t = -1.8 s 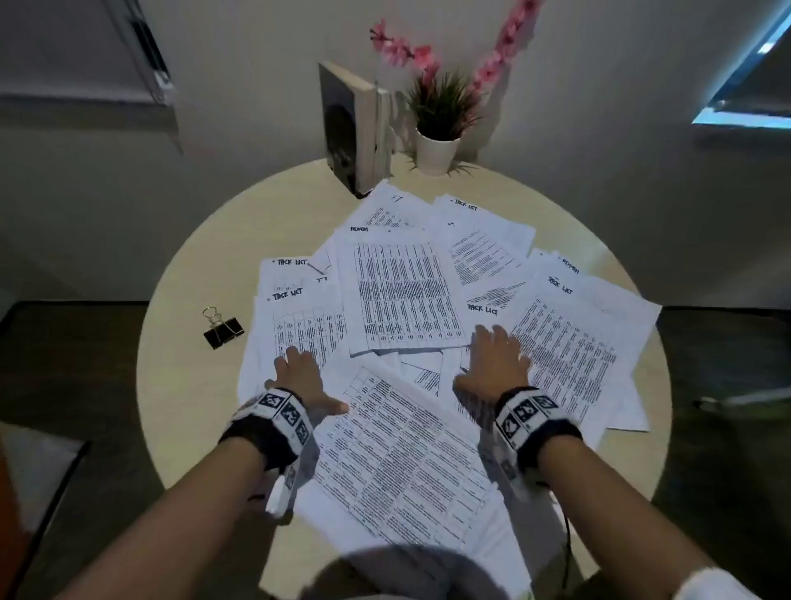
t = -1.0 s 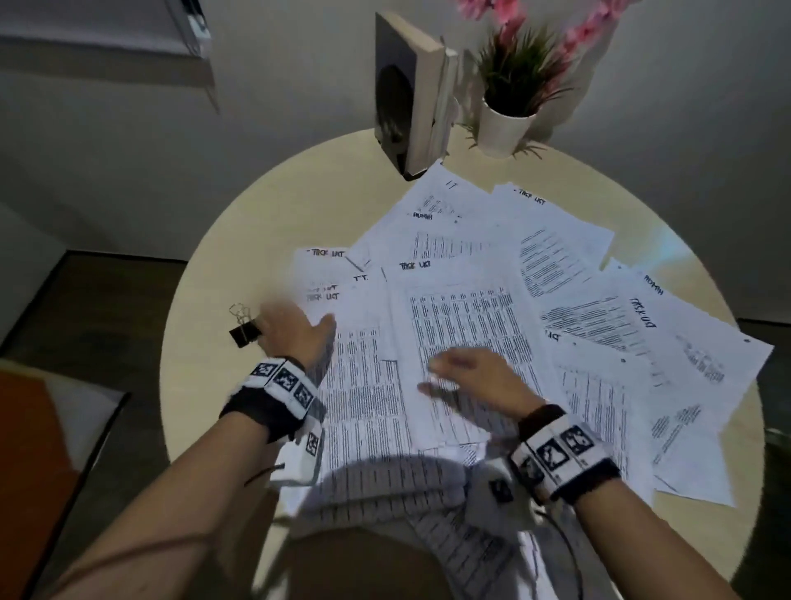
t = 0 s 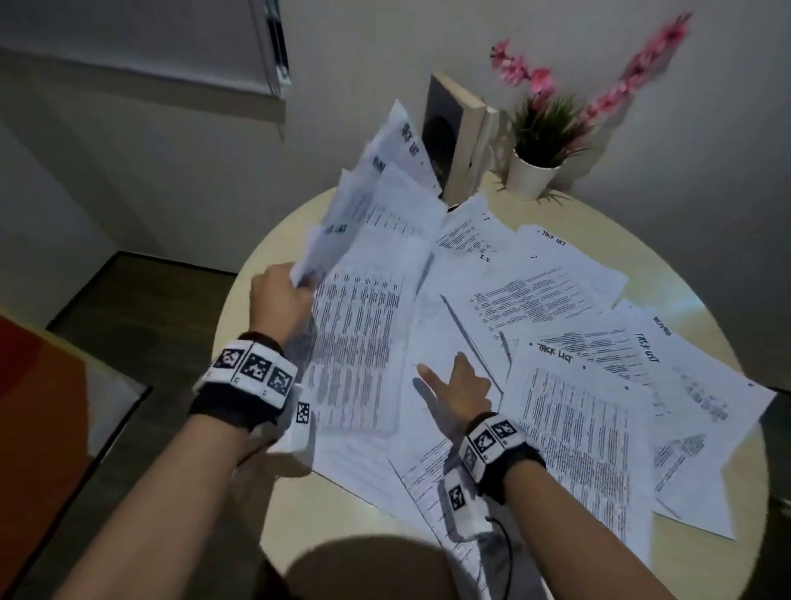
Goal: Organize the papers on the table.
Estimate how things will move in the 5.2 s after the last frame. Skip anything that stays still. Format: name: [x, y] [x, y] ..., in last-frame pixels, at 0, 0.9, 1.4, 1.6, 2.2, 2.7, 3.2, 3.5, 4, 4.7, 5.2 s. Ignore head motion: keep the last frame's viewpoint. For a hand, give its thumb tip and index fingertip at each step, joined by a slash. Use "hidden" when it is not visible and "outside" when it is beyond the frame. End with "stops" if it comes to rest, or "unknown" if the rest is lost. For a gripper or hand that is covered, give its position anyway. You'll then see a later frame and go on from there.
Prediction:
printed white papers: [365, 309] [447, 285] [597, 433] [591, 410] [579, 344] [526, 338] [597, 206] [594, 246] [579, 267] [641, 281] [476, 415]
left hand: [306, 274]/[302, 283] [401, 268]/[406, 271] [511, 409]/[491, 417] [529, 389]/[525, 394] [520, 295]/[489, 299] [500, 299]/[471, 319] [542, 195]/[550, 183] [560, 241]/[547, 205] [522, 262]/[513, 236] [510, 425]/[471, 386] [402, 369]/[382, 361]
right hand: [415, 369]/[457, 354] [491, 308]/[496, 309] [655, 469]/[647, 473] [638, 460]/[642, 456] [615, 391]/[620, 386] [580, 347]/[577, 343] [627, 251]/[644, 262] [657, 256]/[701, 237] [656, 274]/[677, 263] [720, 309]/[716, 310] [534, 395]/[535, 388]

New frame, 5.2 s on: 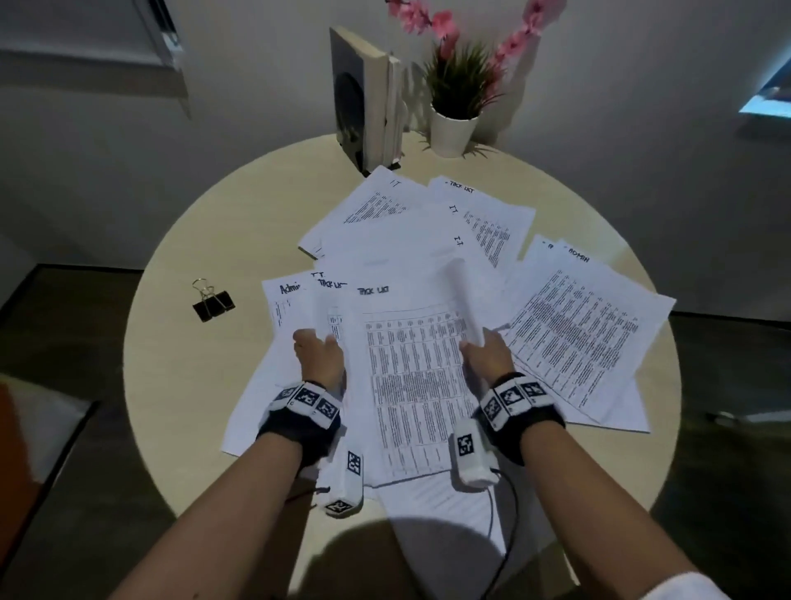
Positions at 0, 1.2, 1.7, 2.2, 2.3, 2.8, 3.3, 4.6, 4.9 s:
printed white papers: [410, 371] [418, 320] [466, 313] [440, 432] [423, 439] [398, 310] [301, 383] [256, 411] [411, 291]
left hand: [330, 336]/[312, 332] [379, 311]/[373, 274] [380, 397]/[356, 398] [333, 381]/[333, 377] [326, 385]/[336, 394] [272, 376]/[275, 391] [230, 373]/[234, 374] [174, 366]/[178, 362] [254, 288]/[252, 279]
right hand: [463, 343]/[466, 336] [463, 299]/[486, 274] [518, 318]/[513, 332] [491, 399]/[506, 405] [475, 406]/[488, 411] [443, 323]/[450, 319] [365, 382]/[395, 361] [319, 378]/[318, 375] [404, 336]/[404, 338]

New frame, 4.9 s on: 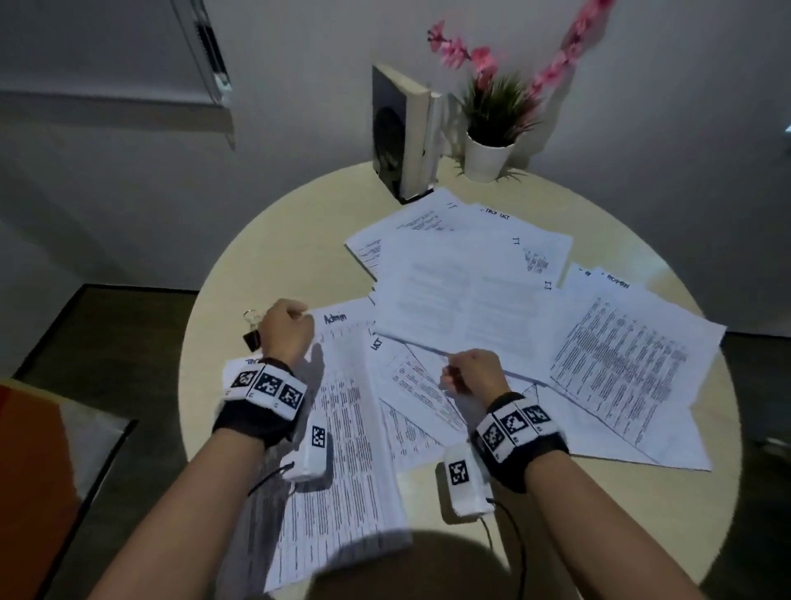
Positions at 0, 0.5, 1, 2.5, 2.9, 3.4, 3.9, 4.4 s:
printed white papers: [457, 322] [477, 295] [472, 263] [553, 350] [537, 306] [473, 359] [538, 219] [485, 242]
left hand: [305, 319]/[302, 309] [400, 270]/[396, 271] [404, 277]/[402, 284] [429, 251]/[408, 235] [419, 329]/[416, 331] [444, 332]/[433, 329] [504, 238]/[478, 215] [417, 205]/[422, 198]
right hand: [450, 367]/[452, 370] [472, 349]/[469, 358] [509, 294]/[526, 303] [674, 394]/[679, 394] [629, 286]/[619, 267] [520, 352]/[527, 326] [592, 254]/[623, 233] [550, 268]/[552, 252]

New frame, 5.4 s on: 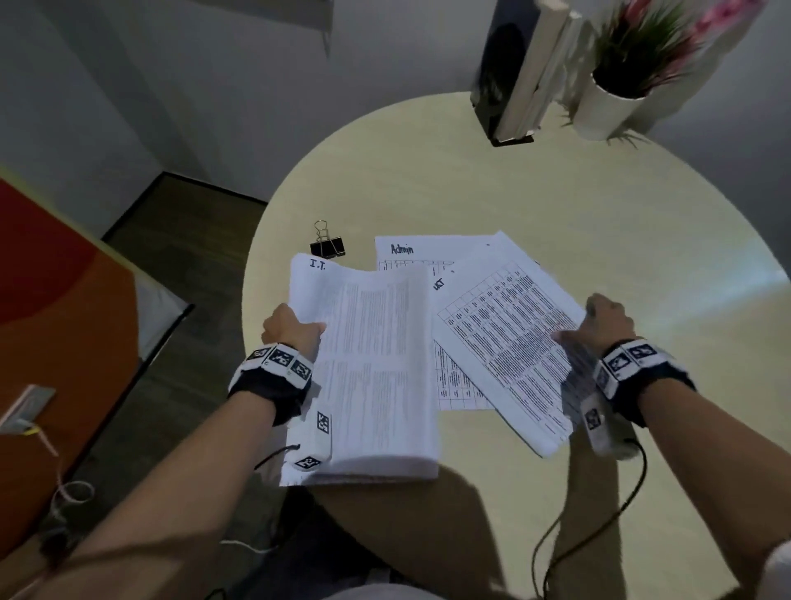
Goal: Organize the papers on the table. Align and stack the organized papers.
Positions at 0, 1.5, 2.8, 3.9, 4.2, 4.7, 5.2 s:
printed white papers: [377, 365] [424, 358] [538, 285] [617, 197] [551, 247] [511, 280] [484, 318]
left hand: [323, 327]/[297, 325] [391, 322]/[354, 320] [468, 249]/[461, 217] [540, 209]/[512, 207] [497, 262]/[484, 270] [459, 258]/[455, 275] [418, 300]/[414, 276]
right hand: [541, 333]/[585, 312] [469, 361]/[497, 366] [654, 255]/outside [643, 218]/[665, 235] [565, 286]/[572, 290] [561, 306]/[562, 310] [533, 358]/[571, 343]

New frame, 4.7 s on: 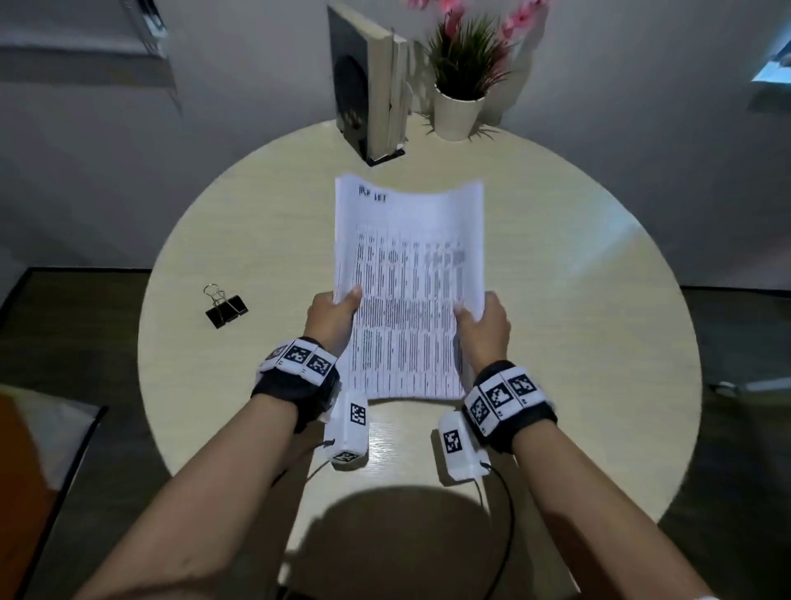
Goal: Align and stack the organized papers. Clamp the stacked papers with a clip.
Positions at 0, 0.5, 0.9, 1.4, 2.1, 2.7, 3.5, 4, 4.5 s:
printed white papers: [408, 294] [399, 334] [390, 332] [390, 332] [401, 340] [404, 340] [414, 350] [412, 345] [408, 335]
black binder clip: [225, 310] [225, 310] [227, 305] [338, 269] [402, 297] [400, 255] [378, 250] [373, 248] [377, 240]
left hand: [359, 285]/[361, 300] [335, 335]/[326, 311] [239, 302]/[203, 302] [349, 274]/[331, 243] [352, 275]/[318, 277] [356, 259]/[359, 254] [359, 263]/[355, 251] [365, 243]/[363, 245] [375, 255]/[383, 226]
right hand: [463, 302]/[466, 305] [456, 355]/[485, 330] [372, 336]/[373, 296] [370, 251]/[386, 237] [418, 285]/[424, 293] [413, 244]/[413, 236] [377, 233]/[377, 232] [370, 232]/[370, 236] [406, 246]/[406, 232]

